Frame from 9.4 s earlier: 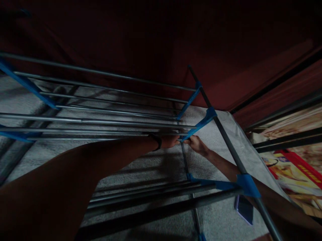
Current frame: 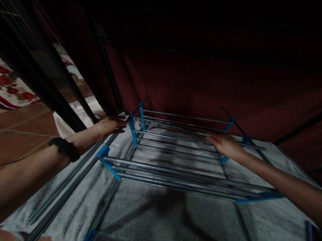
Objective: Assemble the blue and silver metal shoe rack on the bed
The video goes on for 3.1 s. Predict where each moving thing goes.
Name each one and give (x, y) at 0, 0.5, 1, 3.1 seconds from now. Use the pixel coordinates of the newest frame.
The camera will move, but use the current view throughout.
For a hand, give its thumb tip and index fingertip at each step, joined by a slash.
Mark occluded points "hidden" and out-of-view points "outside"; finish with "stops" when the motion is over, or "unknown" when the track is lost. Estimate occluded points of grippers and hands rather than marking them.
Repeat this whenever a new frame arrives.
silver metal rod: (197, 133) (196, 135) (190, 135) hidden
right hand: (208, 137)/(202, 133) (206, 140)/(201, 137) (204, 140)/(199, 137) (244, 136)/(243, 140)

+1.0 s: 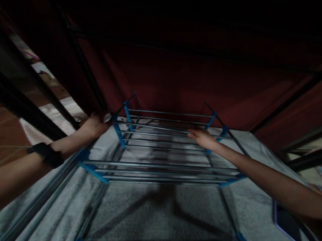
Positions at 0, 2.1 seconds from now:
right hand: (189, 134)/(184, 132) (224, 128)/(223, 131)

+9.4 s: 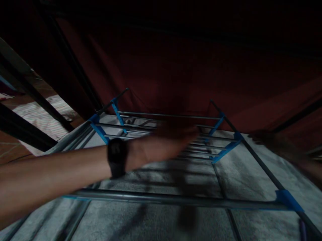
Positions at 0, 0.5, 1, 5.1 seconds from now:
blue and silver metal shoe rack: (164, 171) (157, 166) (159, 166) (162, 167)
left hand: (184, 137)/(193, 135) (121, 100)/(119, 106) (120, 102)/(122, 105) (125, 99)/(125, 105)

